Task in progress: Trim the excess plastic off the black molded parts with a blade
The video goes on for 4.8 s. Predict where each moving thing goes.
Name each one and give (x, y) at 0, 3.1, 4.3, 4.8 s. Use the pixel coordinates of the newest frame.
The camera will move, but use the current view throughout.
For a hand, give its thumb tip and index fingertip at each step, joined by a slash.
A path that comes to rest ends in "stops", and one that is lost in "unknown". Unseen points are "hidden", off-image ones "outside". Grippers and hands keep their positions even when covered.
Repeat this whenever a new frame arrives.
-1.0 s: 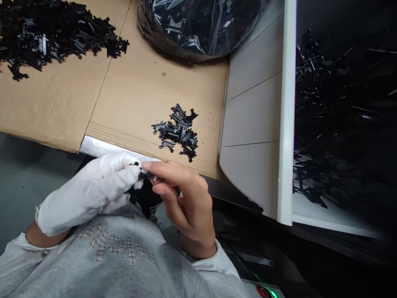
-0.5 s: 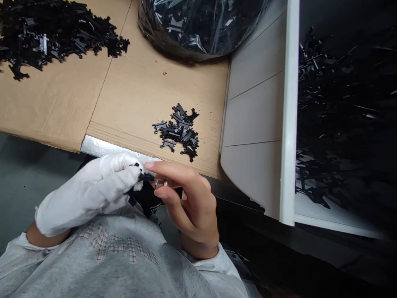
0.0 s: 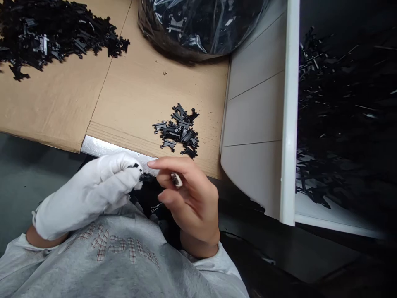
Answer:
small utility knife: (176, 179) (157, 183) (210, 137) (118, 171)
left hand: (143, 169)/(134, 187) (140, 162)/(141, 178) unknown
right hand: (153, 193)/(142, 167) (146, 188)/(137, 160) (186, 132)/(188, 139) (89, 193)/(113, 148)

